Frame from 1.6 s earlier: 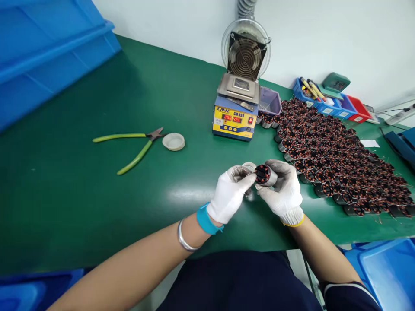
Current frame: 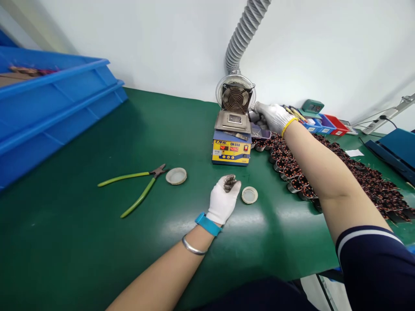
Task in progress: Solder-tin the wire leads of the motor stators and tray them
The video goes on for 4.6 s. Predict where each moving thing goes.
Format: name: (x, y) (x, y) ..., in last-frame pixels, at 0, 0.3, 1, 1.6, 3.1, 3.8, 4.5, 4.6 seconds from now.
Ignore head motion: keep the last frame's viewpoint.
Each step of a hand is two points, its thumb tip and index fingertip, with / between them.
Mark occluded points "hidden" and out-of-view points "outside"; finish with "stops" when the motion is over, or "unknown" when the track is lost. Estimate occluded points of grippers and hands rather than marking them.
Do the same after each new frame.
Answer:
copper-wound motor stator: (254, 115) (246, 113) (282, 136) (270, 212) stops
copper-wound motor stator: hidden hidden hidden hidden (240, 202) (253, 214) (255, 206) (260, 208)
right hand: (251, 103)/(254, 114) (239, 101)/(246, 111) (283, 124)/(280, 135) (275, 225)/(277, 188) (256, 208)/(254, 209) (265, 211)/(264, 215) (251, 219)/(247, 190) (261, 216)/(251, 193)

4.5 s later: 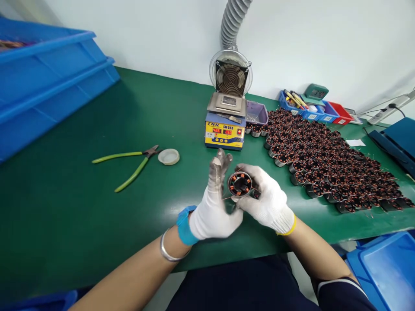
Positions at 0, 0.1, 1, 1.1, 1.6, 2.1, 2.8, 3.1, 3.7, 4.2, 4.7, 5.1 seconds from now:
copper-wound motor stator: (240, 184) (246, 187) (258, 167) (257, 167) (251, 171) (254, 165) (247, 93) (241, 92) (231, 89) (269, 160) (265, 185) (265, 185)
copper-wound motor stator: hidden hidden hidden hidden hidden hidden hidden hidden hidden hidden (281, 160) (242, 177)
small round flux dish: (241, 176) (241, 176) (241, 176) (241, 176) (240, 177) (240, 176) (234, 169) stops
left hand: (246, 202)/(233, 162) (244, 209)/(247, 172) (236, 179)/(227, 162) (242, 189)/(232, 157) (242, 182)/(237, 156) (241, 182)/(237, 156) (241, 178)/(230, 154) (240, 175)/(230, 153) (240, 175)/(231, 154) (239, 172)/(229, 153) (234, 169)/(222, 151) (234, 164)/(246, 174)
right hand: (235, 196)/(233, 169) (246, 194)/(237, 172) (260, 177)/(257, 161) (260, 177)/(256, 162) (256, 179)/(250, 168) (258, 171)/(250, 159) (246, 104)/(245, 87) unknown

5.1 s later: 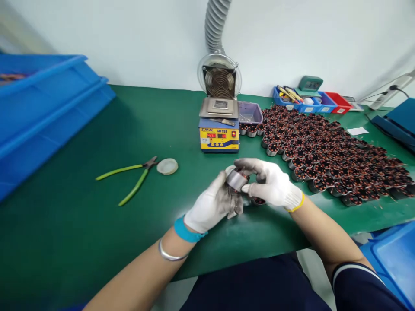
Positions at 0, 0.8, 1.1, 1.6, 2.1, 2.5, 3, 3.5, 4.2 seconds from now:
copper-wound motor stator: (237, 181) (221, 189) (228, 184) (225, 189) (236, 205) (249, 179) (252, 180) (250, 166) (242, 169)
left hand: (226, 169)/(242, 177) (210, 164)/(219, 167) (199, 160)/(208, 171) (217, 166)/(238, 194) (222, 172)/(232, 210) (238, 199)/(224, 212) (210, 170)/(205, 185) (224, 172)/(216, 163) (237, 178)/(227, 155)
right hand: (246, 186)/(238, 160) (217, 173)/(213, 175) (220, 167)/(218, 169) (250, 175)/(241, 158) (248, 209)/(225, 195) (254, 188)/(246, 168) (255, 189)/(248, 171) (254, 173)/(248, 158) (248, 176)/(241, 166)

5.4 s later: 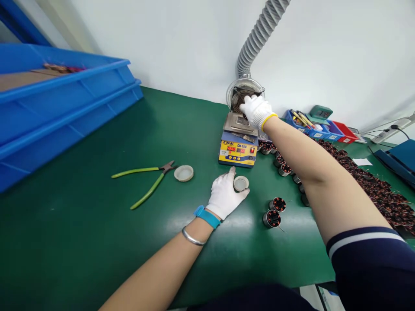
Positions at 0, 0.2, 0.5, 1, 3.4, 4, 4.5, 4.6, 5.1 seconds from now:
copper-wound motor stator: (254, 116) (253, 103) (247, 115) (284, 145) hidden hidden hidden hidden hidden
copper-wound motor stator: hidden hidden hidden hidden (244, 212) (256, 228) (256, 223) (256, 222) (253, 216)
left hand: (246, 189)/(236, 168) (246, 189)/(236, 169) (246, 188)/(235, 169) (245, 188)/(235, 169) (239, 180)/(251, 202) (237, 179)/(242, 199) unknown

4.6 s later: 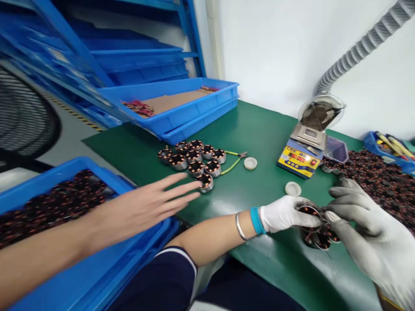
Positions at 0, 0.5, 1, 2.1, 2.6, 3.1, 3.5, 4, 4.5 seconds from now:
copper-wound motor stator: (311, 220) (304, 216) (310, 222) (317, 223) (318, 222) (306, 226) (308, 228) (316, 225) (314, 190)
left hand: (329, 226)/(323, 215) (317, 201)/(318, 214) (329, 213)/(317, 209) (303, 203)/(300, 203) (317, 223)/(304, 221) (303, 194)/(295, 201) (298, 193)/(291, 197) (307, 216)/(292, 218) (295, 207)/(288, 171)
right hand: (329, 217)/(326, 215) (305, 234)/(306, 199) (313, 233)/(311, 202) (317, 234)/(319, 207) (319, 231)/(325, 203) (309, 236)/(306, 209) (313, 239)/(310, 212) (317, 234)/(315, 208) (315, 201)/(310, 184)

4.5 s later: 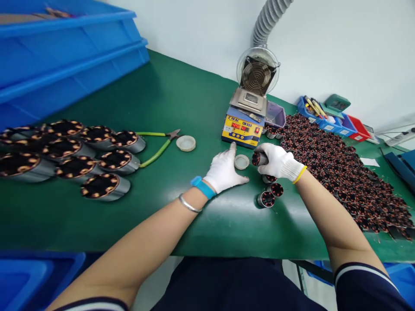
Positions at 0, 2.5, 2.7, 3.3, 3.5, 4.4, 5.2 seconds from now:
copper-wound motor stator: (259, 158) hidden (290, 141) (257, 186) (257, 186) (257, 186) hidden
copper-wound motor stator: hidden hidden hidden (286, 149) (279, 150) (247, 170) (247, 190)
left hand: (245, 178)/(234, 143) (242, 163)/(232, 144) (242, 163)/(231, 144) (242, 162)/(230, 143) (237, 154)/(228, 141) (247, 169)/(245, 160) (246, 162)/(247, 176)

